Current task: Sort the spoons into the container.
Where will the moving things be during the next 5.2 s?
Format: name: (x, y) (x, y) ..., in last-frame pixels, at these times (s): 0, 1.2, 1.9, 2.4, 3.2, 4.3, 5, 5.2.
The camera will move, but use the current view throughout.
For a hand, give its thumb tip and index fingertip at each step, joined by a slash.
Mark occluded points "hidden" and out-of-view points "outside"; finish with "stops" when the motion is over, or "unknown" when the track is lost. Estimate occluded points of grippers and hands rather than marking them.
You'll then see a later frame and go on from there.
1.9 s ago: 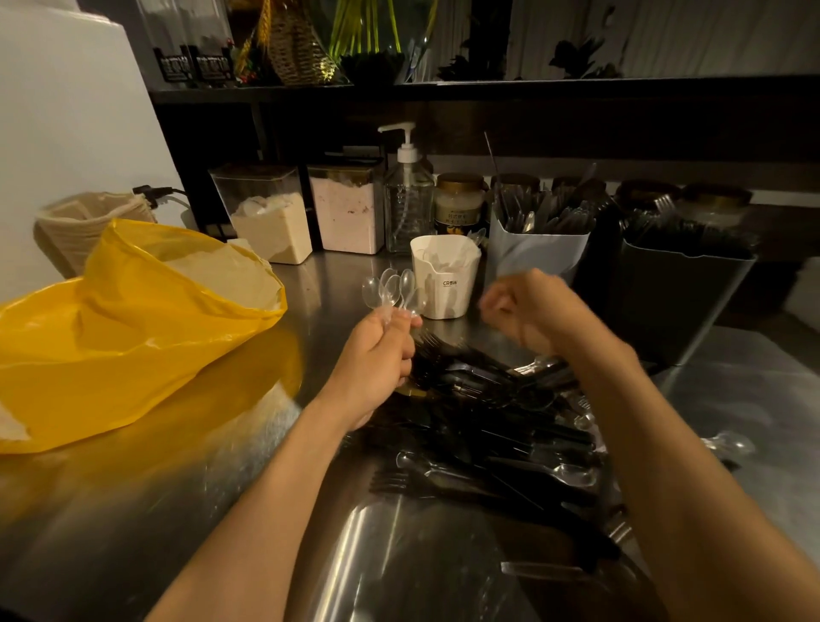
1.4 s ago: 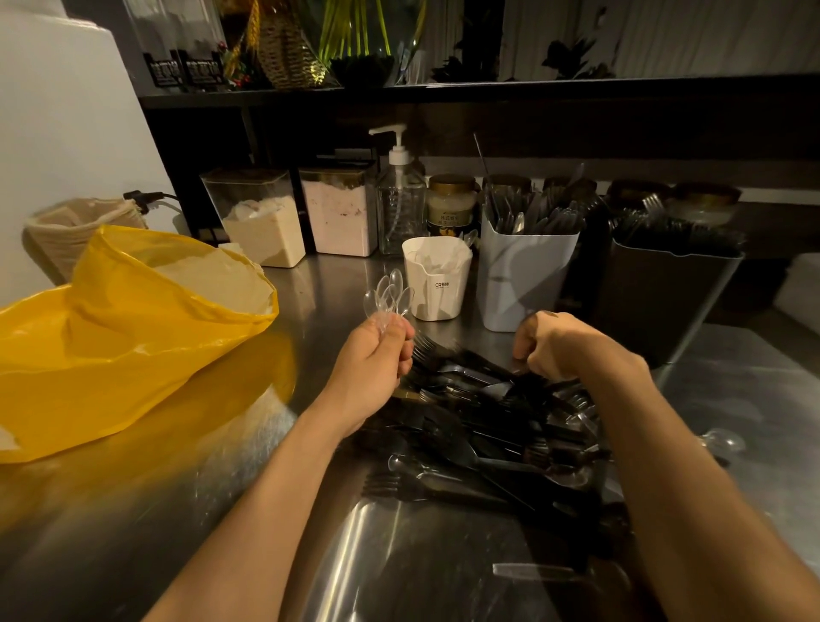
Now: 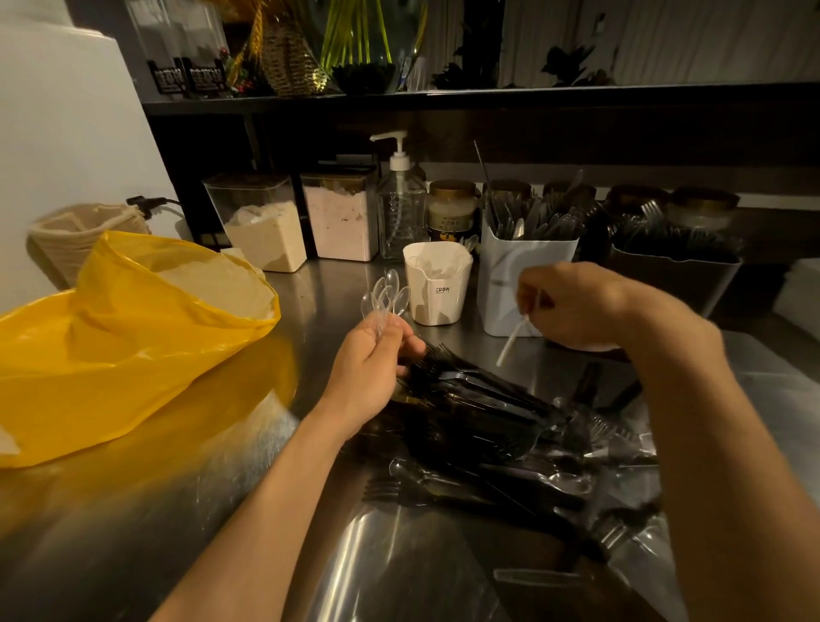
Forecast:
bunch of clear plastic spoons: (386, 303) (409, 317) (438, 256) hidden hidden hidden hidden hidden
bunch of black plastic forks: (480, 387) (480, 387) (480, 387) (480, 387) (424, 369) (417, 258) (485, 253) (513, 238)
left hand: (397, 322)/(418, 338) (422, 360)/(424, 346) (372, 307)/(372, 324) (331, 311)/(353, 331) (341, 314)/(366, 330) (395, 238)/(435, 250) (498, 269)/(520, 276) (527, 269)/(527, 314)
right hand: (536, 315)/(522, 315) (384, 320)/(391, 307) (442, 204)/(446, 204) (413, 250)/(425, 262) (451, 389)/(462, 374) (433, 285)/(416, 308) (481, 240)/(467, 252) (497, 238)/(470, 242)

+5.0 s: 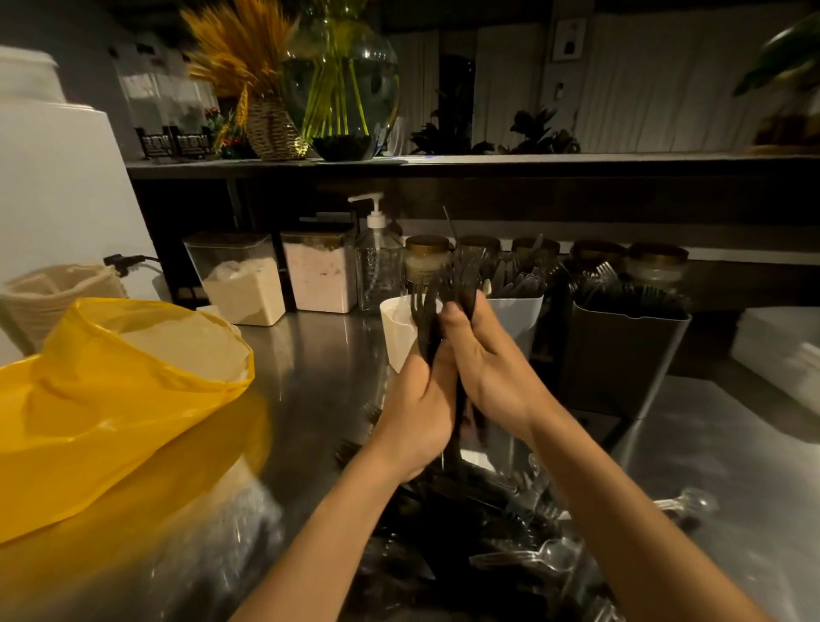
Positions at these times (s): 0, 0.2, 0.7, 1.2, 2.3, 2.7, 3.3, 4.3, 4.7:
bunch of black plastic forks: (446, 327) (468, 317) (656, 268) (733, 195) (624, 295) hidden hidden hidden hidden
thick bunch of black plastic forks: (429, 500) (429, 500) (429, 500) (429, 500) (429, 500) (429, 500) (412, 450) (447, 333) (441, 354)
left hand: (464, 334)/(486, 339) (489, 336)/(492, 378) (573, 398)/(565, 368) (543, 378)/(548, 372) (542, 373)/(549, 371) (508, 367)/(517, 363) (366, 377)/(364, 400) (468, 437)/(442, 367) (457, 432)/(447, 381)
right hand: (447, 307)/(436, 315) (459, 308)/(438, 307) (581, 281)/(577, 289) (684, 182)/(691, 204) (656, 225)/(681, 205) (638, 254)/(633, 248) (416, 486)/(436, 466) (420, 346)/(418, 343) (402, 375)/(408, 368)

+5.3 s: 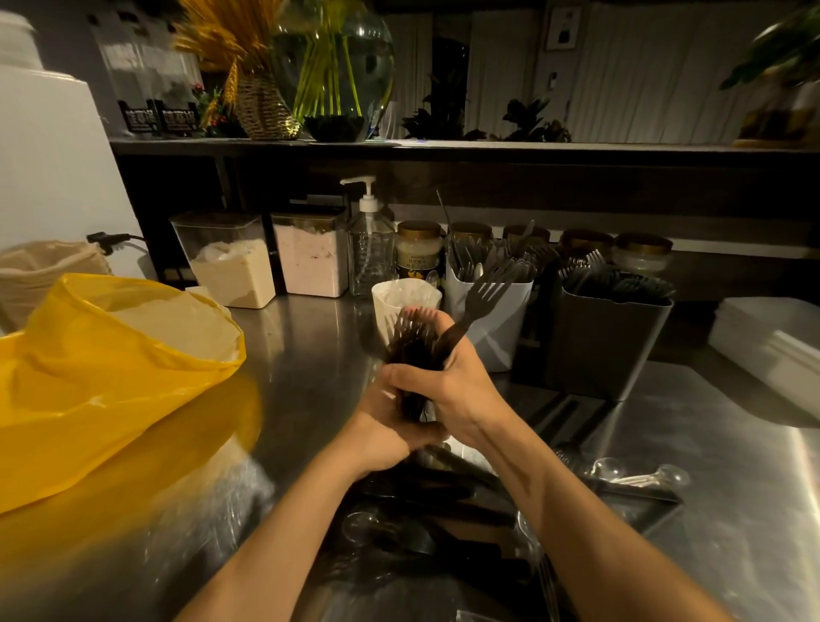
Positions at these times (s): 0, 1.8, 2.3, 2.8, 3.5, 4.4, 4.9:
thick bunch of black plastic forks: (420, 353) (400, 351) (431, 324) (597, 255) (711, 175) (664, 235) (656, 257)
left hand: (435, 458)/(433, 398) (429, 367)/(430, 356) unknown
right hand: (383, 377)/(394, 323) (377, 377)/(377, 339) (395, 349)/(402, 306) (549, 268)/(557, 271) (676, 186)/(680, 181) (613, 251)/(623, 251) (624, 247)/(624, 246)

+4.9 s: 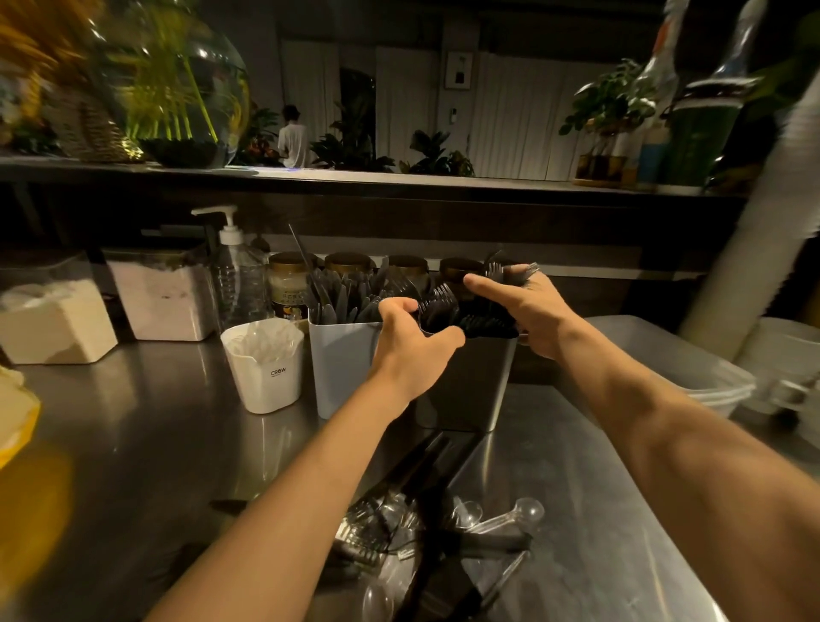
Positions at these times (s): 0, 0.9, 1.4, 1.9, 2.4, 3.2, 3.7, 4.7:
thick bunch of black plastic forks: (497, 292) (480, 311) hidden hidden hidden hidden hidden hidden
small bunch of black plastic forks: hidden hidden hidden hidden (240, 527) (199, 444) (156, 409) (148, 420)
black plastic knife: hidden hidden hidden hidden (233, 500) (202, 440) (306, 386) hidden
black plastic fork: hidden hidden hidden hidden hidden (227, 619) (227, 619) (197, 602)
left hand: (453, 332)/(417, 304) (458, 317)/(420, 277) (419, 344)/(418, 334) (209, 417)/(218, 412) (152, 435)/(161, 429) (216, 423)/(252, 428) (172, 414)/(204, 425) (181, 439)/(187, 444)
right hand: (469, 283)/(472, 281) (489, 252)/(487, 262) (444, 274)/(448, 246) (270, 603)/(297, 535) (255, 541)/(276, 503) (216, 459)/(203, 478) (292, 370)/(288, 384) (191, 580)/(249, 578)

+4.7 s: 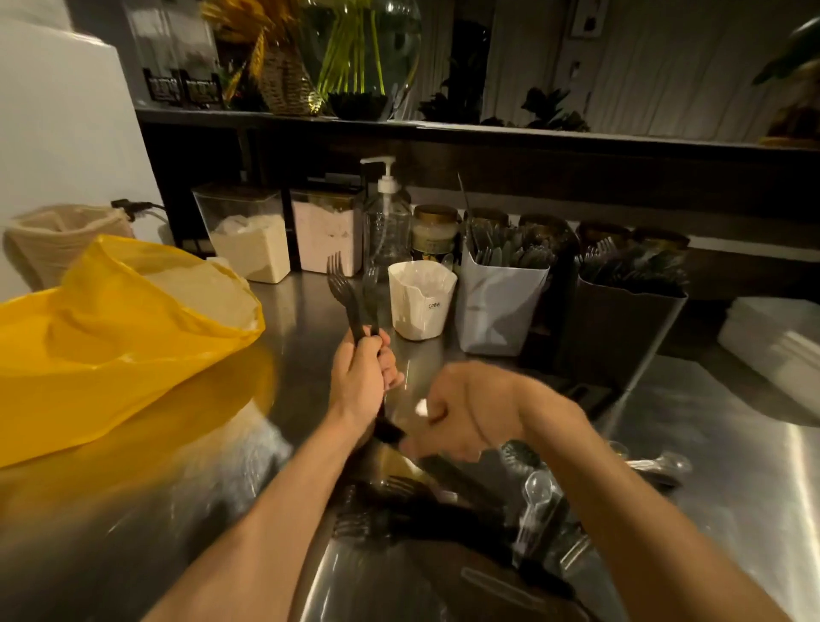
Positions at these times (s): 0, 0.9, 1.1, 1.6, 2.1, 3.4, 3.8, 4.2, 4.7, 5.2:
small bunch of black plastic forks: (359, 321) (354, 323) (386, 330) (363, 327) (375, 319) (404, 337) (404, 314) (416, 337) (485, 314) (759, 141)
black plastic fork: (413, 451) (433, 361) (405, 369) hidden hidden hidden hidden hidden hidden hidden
black plastic fork: (442, 507) (442, 507) (442, 507) (473, 446) (405, 333) hidden hidden hidden hidden hidden
black plastic fork: (410, 509) (410, 509) (410, 509) (410, 509) (410, 509) (442, 322) hidden hidden hidden hidden
black plastic fork: (410, 530) (410, 530) (410, 530) (410, 530) (410, 530) (441, 318) hidden hidden hidden hidden
left hand: (378, 341)/(387, 344) (397, 317)/(386, 344) (406, 324)/(417, 360) (384, 321)/(398, 345) (391, 312)/(398, 346) (445, 345)/(440, 364) (419, 348)/(424, 330) (440, 378)/(442, 376) (494, 363)/(492, 343) (578, 300)/(558, 273)
right hand: (407, 436)/(450, 444) (437, 370)/(444, 385) (398, 380)/(415, 398) (439, 407)/(463, 417) (429, 361)/(433, 374) (429, 337)/(420, 340) (384, 357)/(394, 307) (376, 369)/(396, 361) (455, 324)/(463, 316) (714, 144)/(721, 156)

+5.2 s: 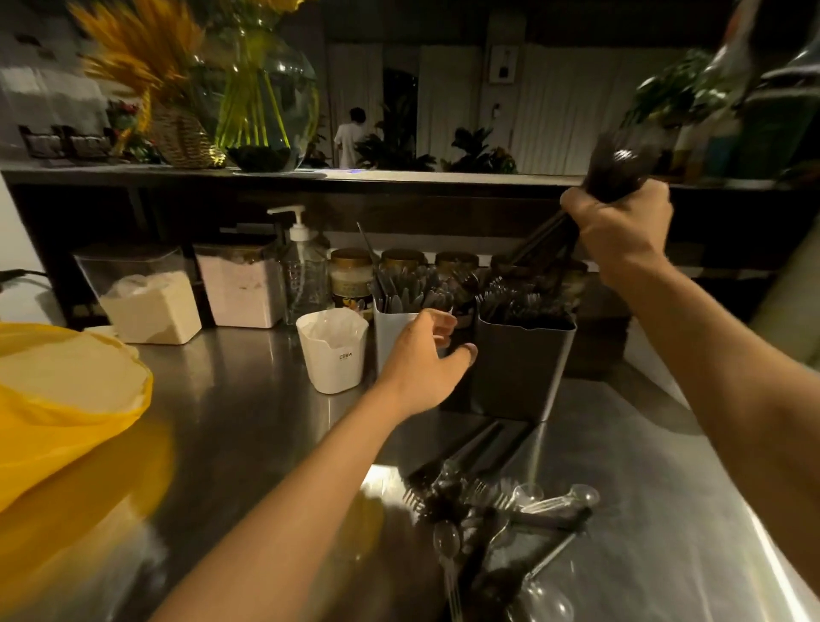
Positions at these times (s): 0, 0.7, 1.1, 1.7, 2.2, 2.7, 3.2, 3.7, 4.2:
small bunch of black plastic forks: (602, 190) (567, 237) (563, 247) (558, 256) (562, 266) (546, 267) (547, 276) stops
left hand: (474, 344)/(455, 317) (540, 315)/(467, 280) (545, 322)/(486, 266) (546, 333)/(494, 263) (574, 326)/(520, 258) (567, 313)/(510, 238) (572, 316)/(525, 254) (569, 310)/(527, 260) (559, 301)/(526, 261)
right hand: (568, 192)/(575, 203) (540, 246)/(549, 257) (530, 265)/(535, 285) (523, 284)/(521, 285) (523, 293)/(520, 294) (552, 221)/(608, 176) (538, 234)/(569, 213) (543, 219)/(545, 251) (566, 199)/(556, 246)

